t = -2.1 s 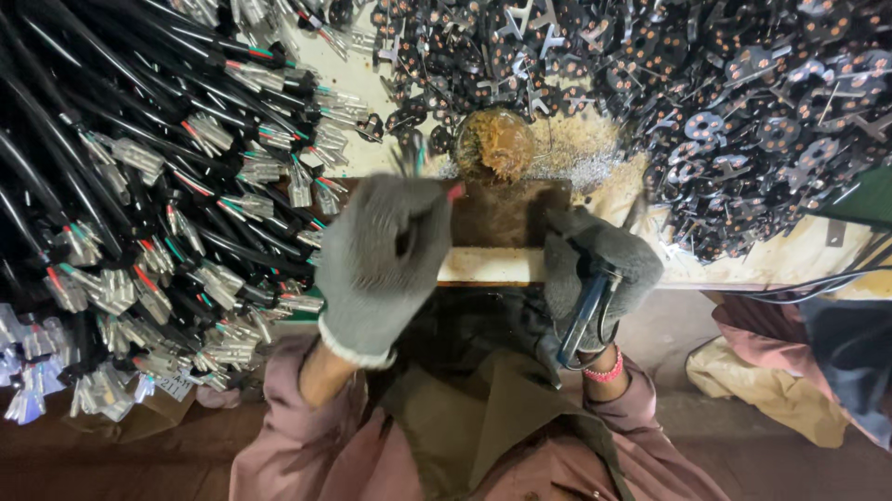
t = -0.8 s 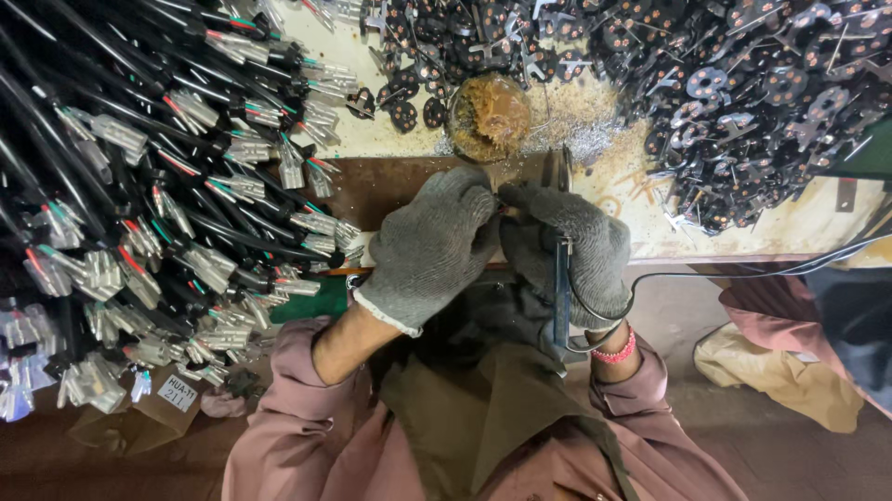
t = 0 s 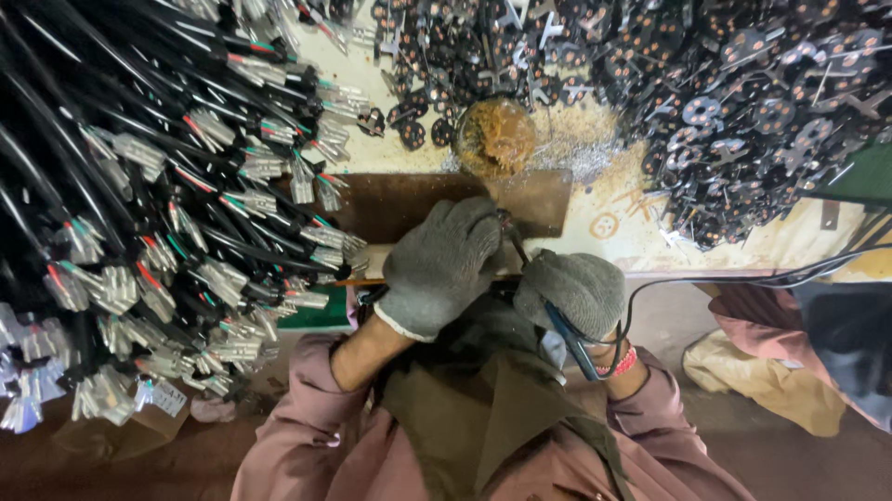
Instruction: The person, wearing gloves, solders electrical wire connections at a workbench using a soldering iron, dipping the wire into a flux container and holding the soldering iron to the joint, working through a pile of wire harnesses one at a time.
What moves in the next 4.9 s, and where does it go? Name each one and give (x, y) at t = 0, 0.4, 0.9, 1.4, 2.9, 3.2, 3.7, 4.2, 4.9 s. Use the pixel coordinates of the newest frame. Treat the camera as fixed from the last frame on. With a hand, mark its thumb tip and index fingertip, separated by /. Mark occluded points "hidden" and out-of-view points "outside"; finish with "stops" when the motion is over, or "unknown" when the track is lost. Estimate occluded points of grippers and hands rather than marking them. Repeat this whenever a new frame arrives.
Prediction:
blue-handled soldering iron: (555, 309) (563, 304) (564, 304) (560, 303) (616, 280) (658, 225) (578, 266) (668, 277) (560, 272)
black cable with red and green wires: (498, 223) (501, 223) (500, 220) (501, 223) (476, 217) (476, 216) (478, 217) (474, 215) (499, 240)
round black connector with metal tab: (503, 218) (507, 219) (506, 218) (505, 218) (482, 214) (482, 214) (484, 213) (480, 212) hidden
left hand: (499, 251)/(497, 222) (497, 248)/(495, 221) (498, 246)/(497, 222) (500, 256)/(495, 229) (472, 231)/(467, 220) (475, 237)/(471, 221) (476, 232)/(471, 216) (472, 234)/(472, 218) (484, 262)/(484, 231)
right hand: (525, 299)/(534, 275) (525, 294)/(540, 267) (533, 296)/(543, 268) (527, 291)/(539, 263) (556, 240)/(581, 226) (608, 160)/(635, 152) (547, 229)/(563, 213) (611, 253)/(638, 216) (535, 246)/(555, 225)

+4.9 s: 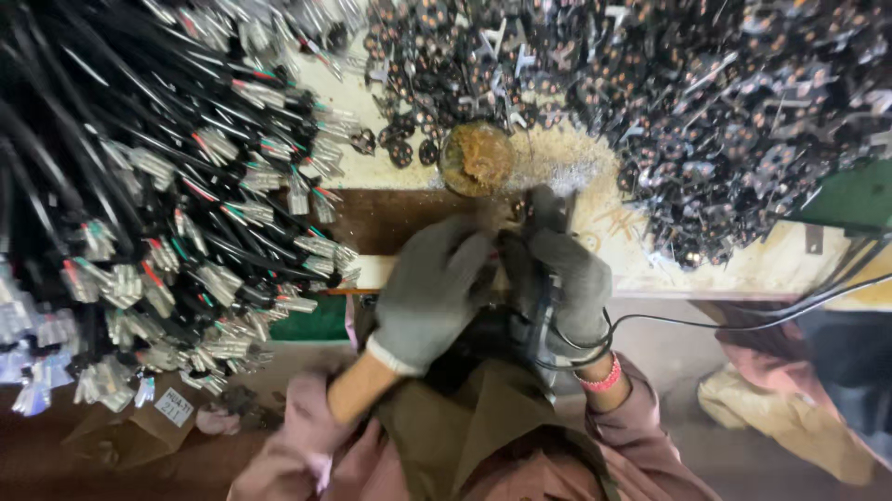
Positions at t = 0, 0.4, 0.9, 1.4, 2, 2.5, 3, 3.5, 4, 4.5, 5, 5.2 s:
blue-handled soldering iron: (549, 289) (625, 272) (605, 262) (710, 310) (581, 299) (557, 308) (588, 299) (600, 278) (562, 279) (580, 325) (564, 314) (556, 311)
black cable with red and green wires: (491, 256) (682, 162) hidden hidden hidden hidden hidden hidden hidden hidden hidden hidden
black cable with red and green wires: hidden hidden (172, 31) (537, 279) (489, 257) (484, 257) (502, 283) (442, 203) (453, 238) (488, 233) stops
round black connector with metal tab: (520, 207) (520, 207) (520, 207) (520, 207) (520, 207) (520, 207) (520, 207) (520, 207) (517, 219) (503, 226) stops
left hand: (476, 277)/(475, 247) (510, 285)/(523, 248) (307, 179)/(295, 150) (438, 315)/(460, 275) (473, 270)/(472, 264) (476, 271)/(485, 259) (496, 295)/(499, 286) (444, 217)/(435, 214) (459, 243)/(452, 235) (486, 244)/(483, 236) (487, 252)/(486, 234) (497, 252)/(487, 240)
right hand: (526, 263)/(544, 243) (560, 243)/(576, 232) (576, 227)/(603, 224) (644, 274)/(665, 257) (532, 265)/(546, 252) (496, 290)/(524, 270) (523, 282)/(542, 262) (549, 238)/(559, 244) (528, 241)/(535, 216) (531, 291)/(548, 260) (523, 300)/(540, 273) (523, 304)/(540, 276)

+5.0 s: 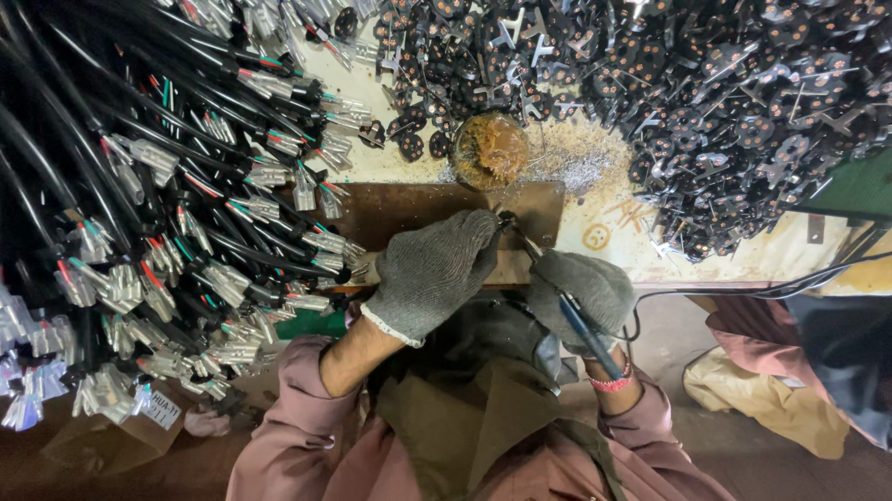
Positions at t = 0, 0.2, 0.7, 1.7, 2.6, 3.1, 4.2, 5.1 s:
blue-handled soldering iron: (569, 306) (561, 304) (569, 297) (569, 305) (572, 299) (629, 319) (560, 319) (582, 296)
black cable with red and green wires: (493, 227) (498, 224) (503, 221) (503, 224) (500, 224) (504, 231) (508, 227) (509, 272)
left hand: (492, 245)/(490, 228) (501, 246)/(491, 233) (501, 245)/(497, 228) (502, 256)/(498, 232) (497, 250)/(497, 225) (502, 253)/(498, 237) (514, 239)/(499, 235) (501, 284)/(506, 268)
right hand: (527, 294)/(544, 266) (527, 297)/(545, 269) (529, 289)/(545, 265) (530, 286)/(546, 267) (541, 276)/(557, 254) (574, 268)/(593, 247) (510, 284)/(521, 277) (566, 299)/(580, 250)

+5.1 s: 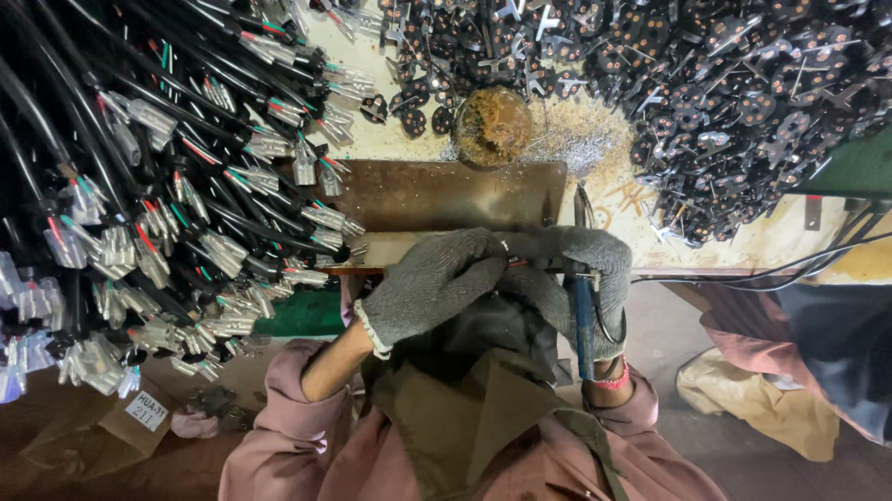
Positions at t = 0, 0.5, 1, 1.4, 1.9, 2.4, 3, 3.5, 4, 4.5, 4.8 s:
blue-handled soldering iron: (581, 284) (590, 283) (621, 286) (610, 266) (551, 280) (553, 277) (562, 259) (568, 296) (570, 290) (572, 287) (567, 294)
black cable with red and green wires: (509, 259) (512, 246) (445, 183) (448, 118) (501, 265) (503, 222) (499, 212) stops
round black connector with metal tab: (515, 217) (515, 221) (430, 147) (434, 68) (498, 225) (510, 217) (504, 207) stops
left hand: (501, 269)/(505, 254) (508, 254)/(512, 250) (453, 193)/(445, 183) (459, 117)/(456, 106) (494, 271)/(492, 261) (497, 231)/(490, 219) (494, 224)/(486, 206) (495, 222)/(491, 206) (500, 236)/(495, 213) (501, 229)/(493, 214) (500, 236)/(494, 216)
right hand: (565, 286)/(579, 239) (537, 257)/(563, 246) (569, 236)/(607, 232) (564, 225)/(614, 226) (541, 247)/(537, 228) (512, 241)/(524, 212) (510, 238)/(515, 200) (533, 285)/(540, 259) (537, 271)/(545, 251) (540, 288)/(560, 253) (526, 285)/(540, 258)

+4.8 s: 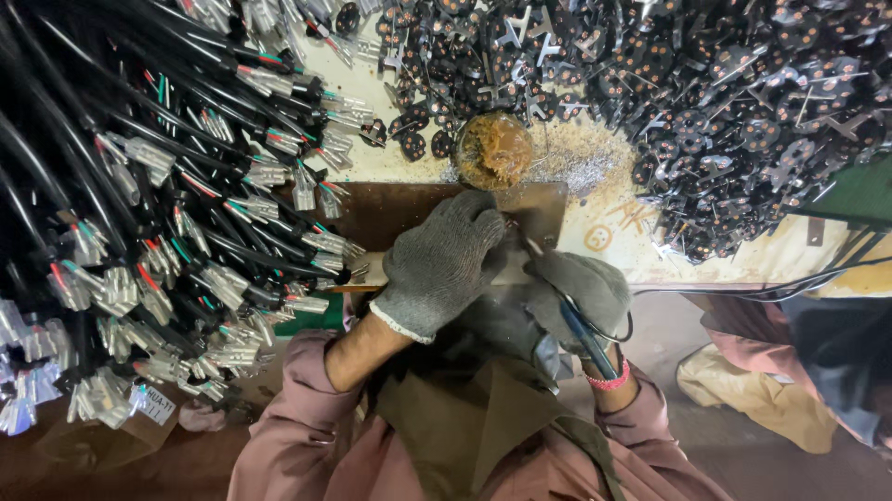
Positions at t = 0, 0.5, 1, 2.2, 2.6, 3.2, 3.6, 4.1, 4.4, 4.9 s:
blue-handled soldering iron: (567, 306) (567, 297) (562, 300) (582, 277) (591, 279) (577, 281) (580, 302) (593, 285) (606, 281) (626, 253)
black cable with red and green wires: (505, 224) (503, 221) (498, 223) (472, 224) (471, 223) (494, 249) (474, 239) (470, 231) (492, 233) (478, 266)
round black connector with metal tab: (510, 221) (508, 218) (504, 221) (478, 219) (477, 219) (513, 216) (475, 212) (480, 223) (501, 229) (544, 246)
round black connector with metal tab: hidden hidden hidden hidden (544, 220) (539, 212) (536, 207) (533, 201) stops
left hand: (500, 249)/(494, 229) (497, 253)/(494, 228) (499, 260)/(491, 234) (471, 237)/(464, 228) (468, 230)/(465, 225) (509, 280)/(498, 220) (511, 272)/(498, 249) (467, 246)/(468, 220) (492, 244)/(482, 236) (445, 284)/(452, 255)
right hand: (526, 296)/(541, 270) (534, 286)/(549, 263) (530, 286)/(542, 268) (550, 240)/(562, 226) (544, 241)/(569, 217) (528, 263)/(559, 237) (534, 260)/(553, 267) (546, 245)/(563, 235) (548, 247)/(571, 238) (582, 217)/(585, 209)

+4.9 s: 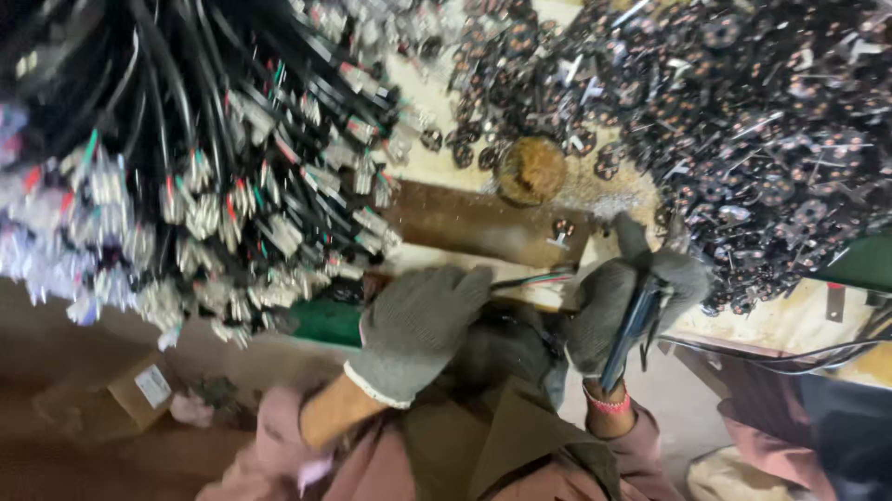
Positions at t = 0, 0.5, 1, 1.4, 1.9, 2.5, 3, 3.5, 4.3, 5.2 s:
blue-handled soldering iron: (647, 299) (638, 336) (649, 319) (646, 301) (634, 296) (597, 329) (600, 321) (600, 337) (595, 307) (594, 364)
black cable with red and green wires: (505, 284) (511, 288) (549, 302) hidden hidden hidden hidden hidden hidden hidden
black cable with red and green wires: hidden hidden hidden hidden hidden (530, 288) (526, 289) (519, 301) (514, 201) (525, 255)
round black connector with metal tab: (569, 276) (579, 291) (612, 295) hidden hidden hidden hidden hidden hidden hidden
round black connector with metal tab: (562, 228) (562, 228) (562, 228) (562, 228) (562, 228) (562, 228) (562, 228) (562, 228) (558, 239) (536, 251)
left hand: (471, 295)/(482, 269) (492, 307)/(496, 282) (507, 301)/(526, 268) (498, 185)/(504, 135) (365, 50)/outside (506, 298)/(503, 291) (507, 300)/(514, 283) (509, 296)/(515, 300) (523, 211)/(510, 202) (521, 279)/(519, 268)
right hand: (609, 259)/(613, 252) (582, 327)/(621, 287) (600, 299)/(615, 269) (596, 273)/(606, 249) (595, 272)/(638, 258) (581, 317)/(582, 289) (527, 302)/(557, 274) (533, 303)/(550, 288) (543, 262)/(573, 245) (563, 335)/(577, 315)

